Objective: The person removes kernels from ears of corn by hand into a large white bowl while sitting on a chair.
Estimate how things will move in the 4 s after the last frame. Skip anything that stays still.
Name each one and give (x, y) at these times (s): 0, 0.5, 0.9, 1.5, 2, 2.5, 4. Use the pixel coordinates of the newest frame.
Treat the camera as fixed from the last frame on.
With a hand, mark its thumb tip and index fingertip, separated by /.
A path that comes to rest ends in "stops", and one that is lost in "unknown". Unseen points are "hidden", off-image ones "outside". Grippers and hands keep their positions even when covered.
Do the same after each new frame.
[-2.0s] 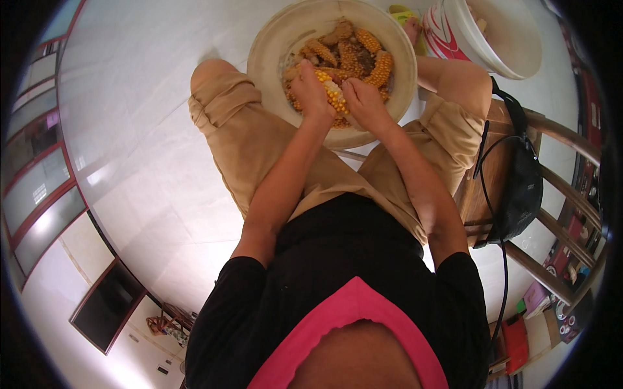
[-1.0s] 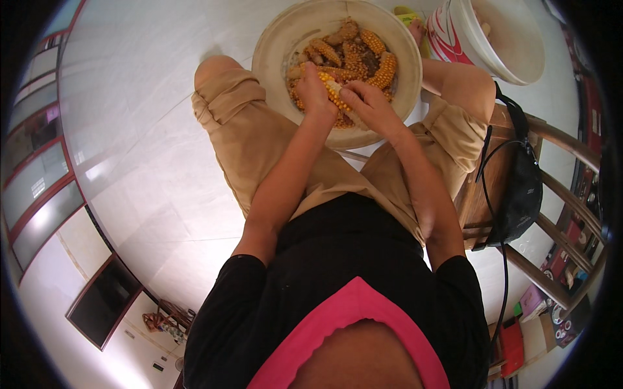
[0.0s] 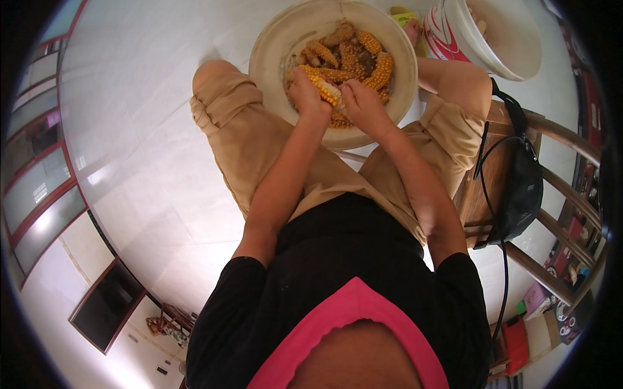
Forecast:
partly shelled ear of yellow corn: (325, 88) (325, 91) (329, 92) (341, 70) (321, 89) (329, 93) (333, 99)
left hand: (294, 68)/(309, 69) (294, 65)/(307, 65) (293, 64)/(308, 63) (317, 54)/(328, 57) (289, 55)/(305, 63) (298, 57)/(312, 66) (311, 61)/(322, 69)
right hand: (340, 90)/(343, 90) (334, 90)/(341, 93) (339, 80)/(348, 79) (363, 65)/(345, 86) (331, 88)/(331, 98) (339, 85)/(338, 92) (339, 83)/(334, 80)

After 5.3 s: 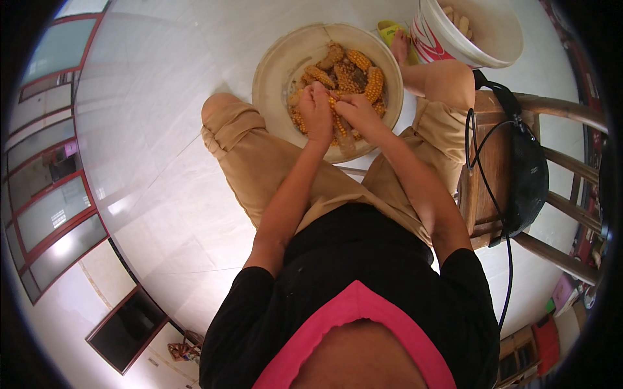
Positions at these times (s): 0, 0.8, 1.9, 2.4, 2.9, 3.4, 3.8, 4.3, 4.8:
partly shelled ear of yellow corn: (337, 119) (340, 120) (324, 117) (326, 90) (334, 79) (336, 86) (321, 92) (331, 91) (328, 90)
left hand: (318, 85)/(326, 92) (327, 84)/(332, 92) (296, 92)/(305, 89) (297, 61)/(303, 56) (335, 70)/(334, 77) (334, 86)/(332, 93) (303, 82)/(321, 91) (317, 89)/(324, 93) (311, 85)/(318, 89)
right hand: (337, 107)/(338, 116) (340, 104)/(330, 107) (324, 111)/(328, 111) (340, 81)/(332, 100) (349, 74)/(339, 91) (348, 82)/(339, 101) (333, 90)/(329, 110) (344, 86)/(332, 105) (341, 82)/(328, 102)

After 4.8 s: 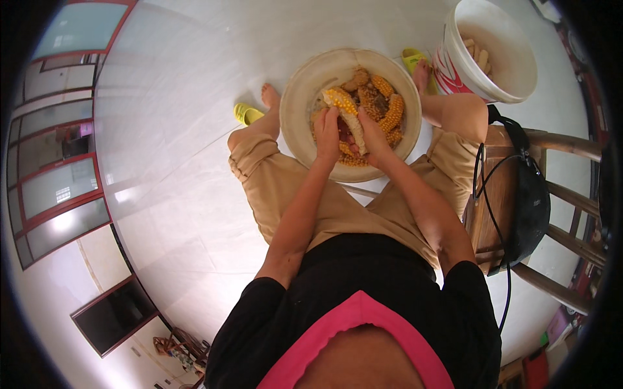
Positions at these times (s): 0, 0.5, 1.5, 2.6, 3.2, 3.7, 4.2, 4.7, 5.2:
left hand: (332, 108)/(339, 112) (331, 112)/(337, 117) (335, 118)/(335, 125) (335, 120)/(333, 125) (336, 120)/(339, 123) (327, 111)/(331, 120) (328, 114)/(329, 122) (324, 114)/(324, 120) (325, 117)/(322, 121)
right hand: (361, 108)/(347, 126) (353, 119)/(350, 136) (355, 121)/(357, 134) (350, 127)/(362, 132) (359, 115)/(360, 129) (357, 116)/(358, 126) (354, 124)/(363, 130) (360, 117)/(360, 127) (358, 123)/(365, 127)

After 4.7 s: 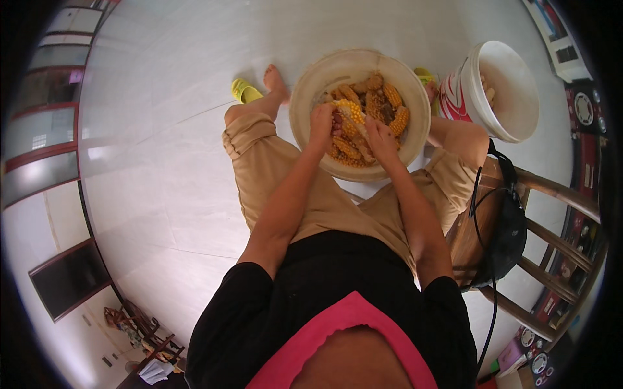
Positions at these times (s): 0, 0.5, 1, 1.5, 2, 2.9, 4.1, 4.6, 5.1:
left hand: (332, 107)/(331, 113) (332, 111)/(328, 114) (332, 107)/(333, 113) (339, 113)/(335, 118) (341, 116)/(334, 120) (347, 107)/(349, 114) (350, 109)/(349, 126) (326, 100)/(336, 110) (338, 104)/(340, 111)
right hand: (368, 119)/(364, 129) (365, 124)/(369, 129) (366, 122)/(368, 127) (366, 125)/(373, 130) (361, 131)/(373, 133) (359, 137)/(367, 125) (361, 134)/(367, 138) (344, 131)/(353, 126) (354, 132)/(362, 120)

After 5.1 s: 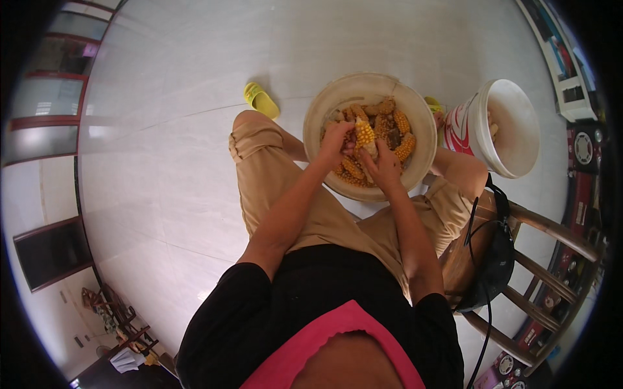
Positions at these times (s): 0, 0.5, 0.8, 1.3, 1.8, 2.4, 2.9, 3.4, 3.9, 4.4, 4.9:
partly shelled ear of yellow corn: (366, 138) (365, 141) (362, 143) (361, 144) (360, 144) (360, 148) (358, 151) stops
left hand: (351, 123)/(351, 131) (352, 126)/(351, 132) (353, 133)/(347, 139) (352, 134)/(347, 138) (355, 132)/(349, 139) (354, 137)/(352, 142) (356, 141)/(351, 146) (354, 143)/(348, 145) (354, 141)/(352, 148) (358, 144)/(352, 152) (350, 147)/(349, 152)
right hand: (362, 153)/(371, 141) (362, 155)/(371, 142) (358, 158)/(368, 149) (359, 157)/(370, 150) (359, 158)/(371, 153) (361, 161)/(373, 156) (359, 167)/(370, 157) (360, 168)/(371, 160) (356, 167)/(367, 159) (356, 169)/(366, 165) (354, 170)/(364, 165)

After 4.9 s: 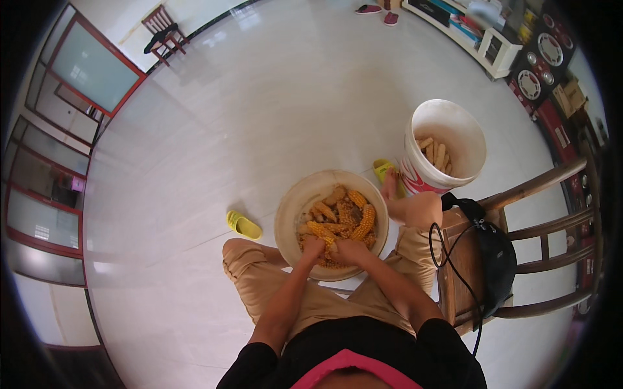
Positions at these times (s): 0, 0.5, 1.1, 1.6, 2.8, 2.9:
left hand: (324, 240)/(325, 244) (324, 226)/(334, 232) (307, 227)/(319, 225) (332, 238)/(332, 232) (341, 239)/(332, 232) (340, 239)/(331, 232)
right hand: (333, 257)/(340, 249) (327, 234)/(327, 237) (320, 240)/(323, 239) (337, 217)/(334, 224) (341, 221)/(340, 207) (341, 222)/(340, 208)

